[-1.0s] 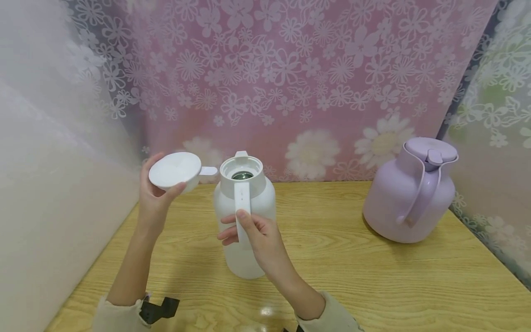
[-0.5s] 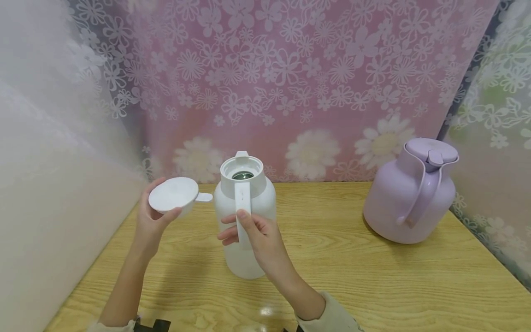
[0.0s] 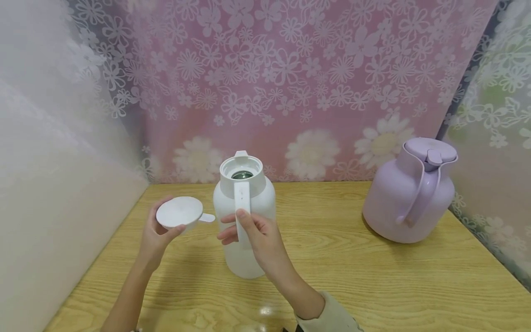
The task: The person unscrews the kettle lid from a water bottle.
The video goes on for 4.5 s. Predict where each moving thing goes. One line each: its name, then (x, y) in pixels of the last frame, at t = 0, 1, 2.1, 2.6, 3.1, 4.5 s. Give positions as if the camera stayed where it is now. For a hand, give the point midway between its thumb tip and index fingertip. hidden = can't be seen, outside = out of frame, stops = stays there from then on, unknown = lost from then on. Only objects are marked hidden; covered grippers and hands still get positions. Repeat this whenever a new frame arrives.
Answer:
white kettle lid: (181, 213) (187, 225) (196, 231) (204, 236) (208, 238) (209, 237)
left hand: (185, 211) (194, 218) (207, 229) (213, 236) (217, 239) (224, 233)

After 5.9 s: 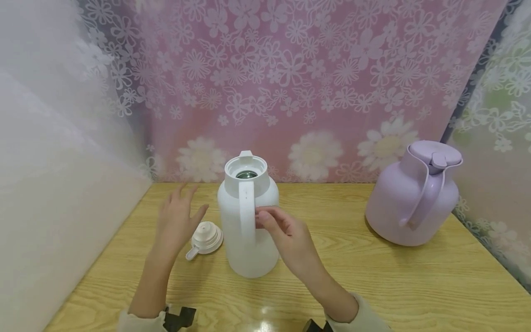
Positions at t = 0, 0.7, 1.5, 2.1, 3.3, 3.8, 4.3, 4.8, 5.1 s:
left hand: (210, 195) (286, 201) (375, 187) (391, 176) (397, 188) (394, 193) stops
right hand: (262, 213) (363, 196) (484, 190) (465, 194) (449, 199) (446, 203) stops

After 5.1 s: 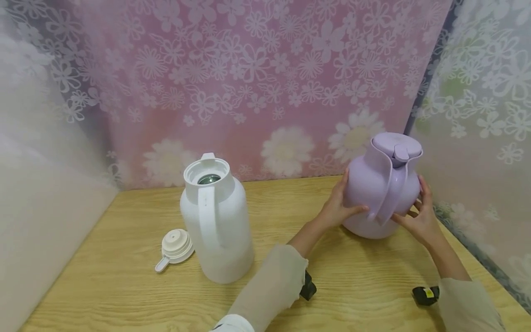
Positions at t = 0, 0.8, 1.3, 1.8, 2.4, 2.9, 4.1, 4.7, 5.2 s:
purple kettle: (381, 192) (374, 198) (364, 201) (357, 207) (350, 212) (341, 216) (333, 222) (340, 221) (342, 222)
purple kettle lid: (397, 146) (389, 149) (378, 153) (369, 157) (361, 163) (351, 167) (342, 173) (348, 171) (351, 172)
left hand: (362, 187) (353, 197) unknown
right hand: (410, 195) (406, 203) (396, 207) (389, 211) (382, 218) (375, 220) (367, 225) (373, 223) (375, 224)

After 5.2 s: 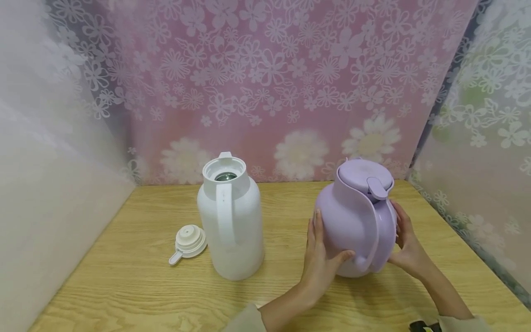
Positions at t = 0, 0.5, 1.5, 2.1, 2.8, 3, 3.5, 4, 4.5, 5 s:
left hand: (340, 230) (342, 230) (341, 230) (340, 228) (356, 187) (376, 185) (393, 189) stops

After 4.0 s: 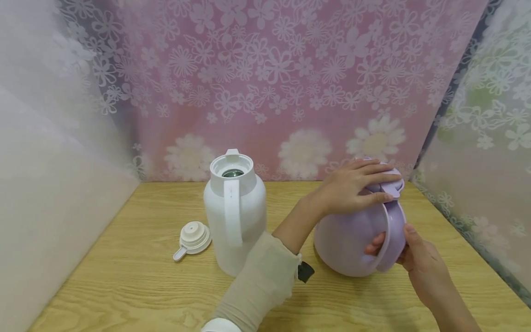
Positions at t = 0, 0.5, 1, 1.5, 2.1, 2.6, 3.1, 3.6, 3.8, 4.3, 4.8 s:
left hand: (399, 188) (401, 188) (403, 187) (404, 186) (413, 182) (414, 178) (392, 180) (392, 178) stops

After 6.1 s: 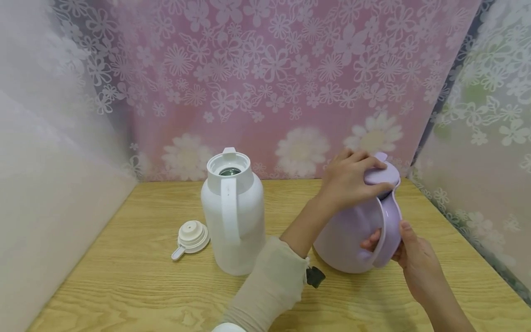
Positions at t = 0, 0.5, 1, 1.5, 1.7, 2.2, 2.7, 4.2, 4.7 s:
left hand: (392, 178) (396, 175) (375, 176) (380, 178) (383, 178) (394, 179) (387, 175) (386, 178) (364, 175)

